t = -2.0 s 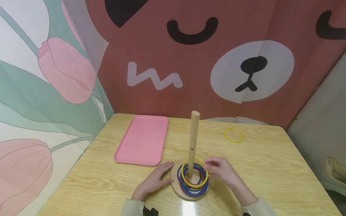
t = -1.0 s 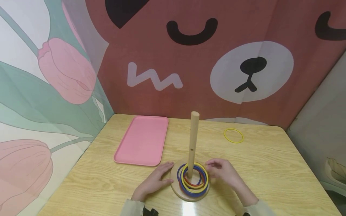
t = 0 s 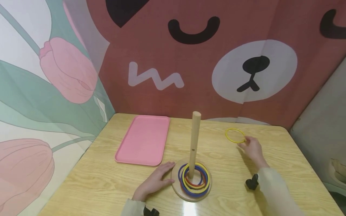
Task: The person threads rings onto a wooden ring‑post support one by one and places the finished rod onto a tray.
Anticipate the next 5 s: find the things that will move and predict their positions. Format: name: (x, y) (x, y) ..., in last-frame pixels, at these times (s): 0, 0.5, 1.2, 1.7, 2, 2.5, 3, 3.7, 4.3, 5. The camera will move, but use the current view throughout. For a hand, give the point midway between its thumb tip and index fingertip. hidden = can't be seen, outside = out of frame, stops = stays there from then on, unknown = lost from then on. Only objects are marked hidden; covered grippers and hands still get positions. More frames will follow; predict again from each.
yellow plastic ring: (235, 136) (236, 135) (234, 136) (230, 141) (230, 148) (229, 149) (227, 151) (227, 150) (228, 151) (232, 155)
right hand: (244, 141) (244, 139) (239, 137) (234, 143) (233, 149) (232, 150) (231, 152) (230, 149) (234, 147) (237, 148)

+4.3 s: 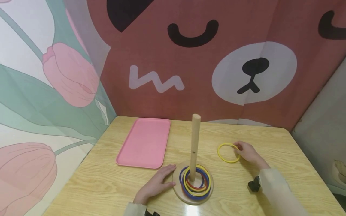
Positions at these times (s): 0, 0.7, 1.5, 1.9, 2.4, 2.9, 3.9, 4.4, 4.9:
yellow plastic ring: (229, 153) (233, 157) (232, 148) (229, 140) (229, 129) (220, 121) (198, 143) (199, 156) (198, 172)
right hand: (235, 148) (238, 150) (240, 139) (238, 130) (241, 119) (233, 109) (208, 132) (208, 146) (205, 161)

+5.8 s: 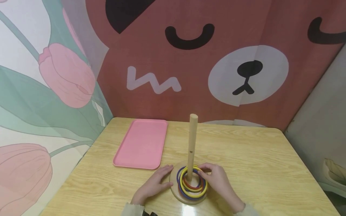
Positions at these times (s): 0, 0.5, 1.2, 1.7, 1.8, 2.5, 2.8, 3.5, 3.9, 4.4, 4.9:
left hand: (174, 176) (175, 175) (161, 170) (139, 160) (135, 157) (122, 147) (123, 144) (122, 146) (123, 146) stops
right hand: (200, 171) (204, 169) (226, 167) (227, 167) (227, 168) (223, 166) (221, 167) (198, 163) (191, 164) (189, 164) (194, 164)

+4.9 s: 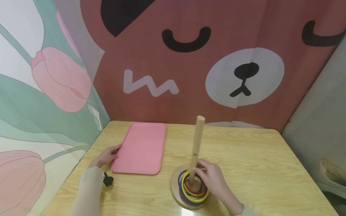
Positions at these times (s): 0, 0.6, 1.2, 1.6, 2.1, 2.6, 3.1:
wooden ring post with stacked rings: (194, 163) (203, 157) (206, 153) (206, 153) (206, 153) (204, 151) (201, 148)
pink plastic tray: (141, 148) (150, 153) (161, 159) (172, 165) (183, 170) (191, 173) (194, 175)
left hand: (122, 150) (130, 156) (141, 162) (151, 166) (161, 172) (167, 177) (170, 179)
right hand: (193, 167) (201, 163) (204, 159) (204, 158) (203, 157) (203, 156) (200, 154)

